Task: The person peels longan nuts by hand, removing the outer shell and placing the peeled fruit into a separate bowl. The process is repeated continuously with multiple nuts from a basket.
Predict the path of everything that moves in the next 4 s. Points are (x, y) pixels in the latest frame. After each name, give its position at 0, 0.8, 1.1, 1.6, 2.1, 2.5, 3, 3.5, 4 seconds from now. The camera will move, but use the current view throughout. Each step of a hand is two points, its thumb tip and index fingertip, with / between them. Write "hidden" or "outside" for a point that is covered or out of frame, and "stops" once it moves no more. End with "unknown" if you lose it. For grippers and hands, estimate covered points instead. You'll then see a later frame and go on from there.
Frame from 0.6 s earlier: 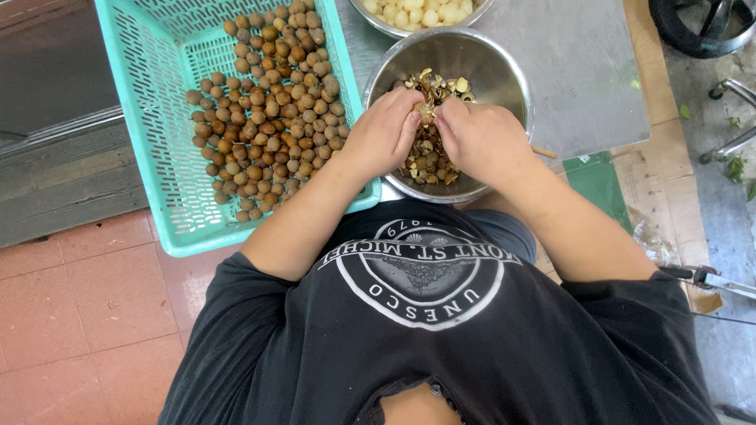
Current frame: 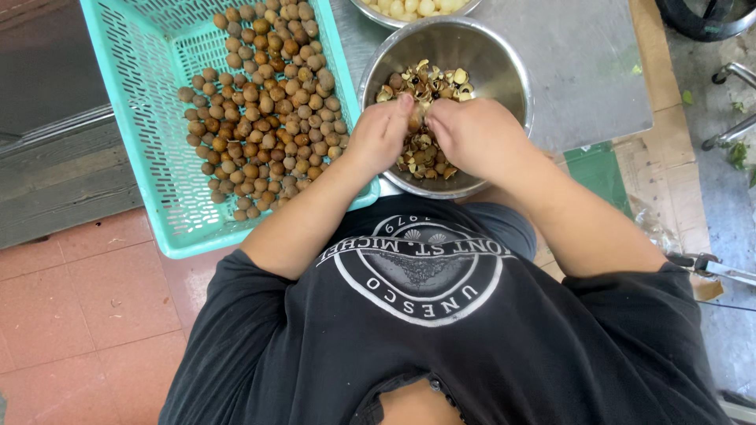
longan fruit: (418, 112) (419, 101) (416, 98) (421, 92) (411, 92) (412, 100) (446, 55) hidden hidden
thin wooden-handled pitting tool: (479, 122) (472, 116) (471, 113) (454, 110) (472, 109) (437, 102) (451, 77) (463, 57) (452, 115)
left hand: (405, 97)/(407, 126) (409, 104)/(423, 90) (411, 109)/(424, 74) (402, 93)/(413, 77) (398, 89)/(395, 77) (405, 83)/(401, 69) (405, 97)/(400, 71) (290, 69)/(280, 61) (334, 48)/(342, 16)
right hand: (431, 120)/(437, 120) (447, 123)/(451, 124) (425, 105)/(426, 87) (440, 82)/(437, 83) (438, 110)/(422, 70) (428, 109)/(411, 85) (455, 63)/(454, 32) (455, 32)/(443, 22) (428, 107)/(409, 84)

